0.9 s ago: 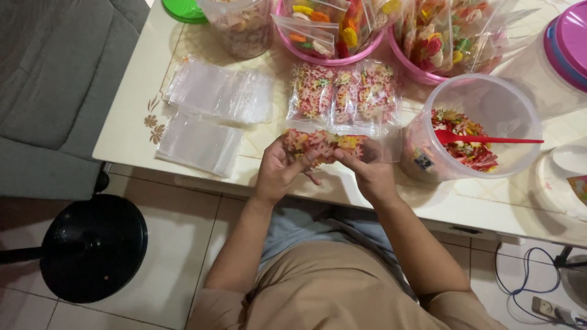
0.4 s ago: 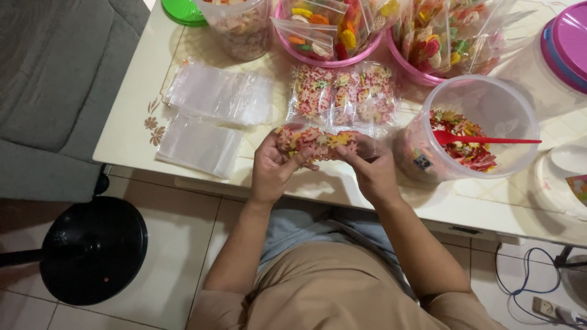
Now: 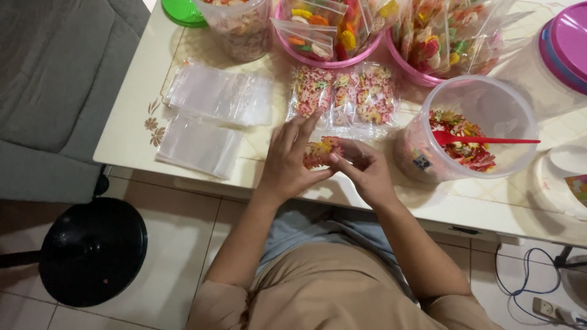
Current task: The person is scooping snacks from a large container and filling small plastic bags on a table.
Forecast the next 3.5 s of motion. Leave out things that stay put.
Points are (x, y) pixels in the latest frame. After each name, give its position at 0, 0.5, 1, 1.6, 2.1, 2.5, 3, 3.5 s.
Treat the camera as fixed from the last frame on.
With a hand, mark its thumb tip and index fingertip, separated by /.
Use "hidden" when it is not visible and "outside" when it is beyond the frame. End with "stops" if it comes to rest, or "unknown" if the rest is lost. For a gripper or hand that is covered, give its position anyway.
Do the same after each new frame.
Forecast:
small clear plastic bag of colorful snacks: (319, 151) (331, 146) (337, 146) (340, 144) (337, 144) (342, 148) (356, 159) (354, 161)
red plastic spoon: (480, 139) (480, 139) (483, 120) (470, 133) (490, 121) (494, 113) (435, 125) (436, 115)
left hand: (338, 167)/(319, 109) (346, 161)/(339, 108) (362, 162)/(343, 100) (361, 158)/(349, 100) (358, 157)/(346, 103) (363, 163)/(353, 105) (380, 175)/(369, 111) (377, 178)/(364, 118)
right hand: (330, 158)/(332, 140) (451, 135)/(465, 119) (503, 118)/(489, 126) (469, 141)/(464, 132) (502, 127)/(489, 120) (517, 121)/(505, 114) (449, 130)/(442, 121) (451, 127)/(444, 117)

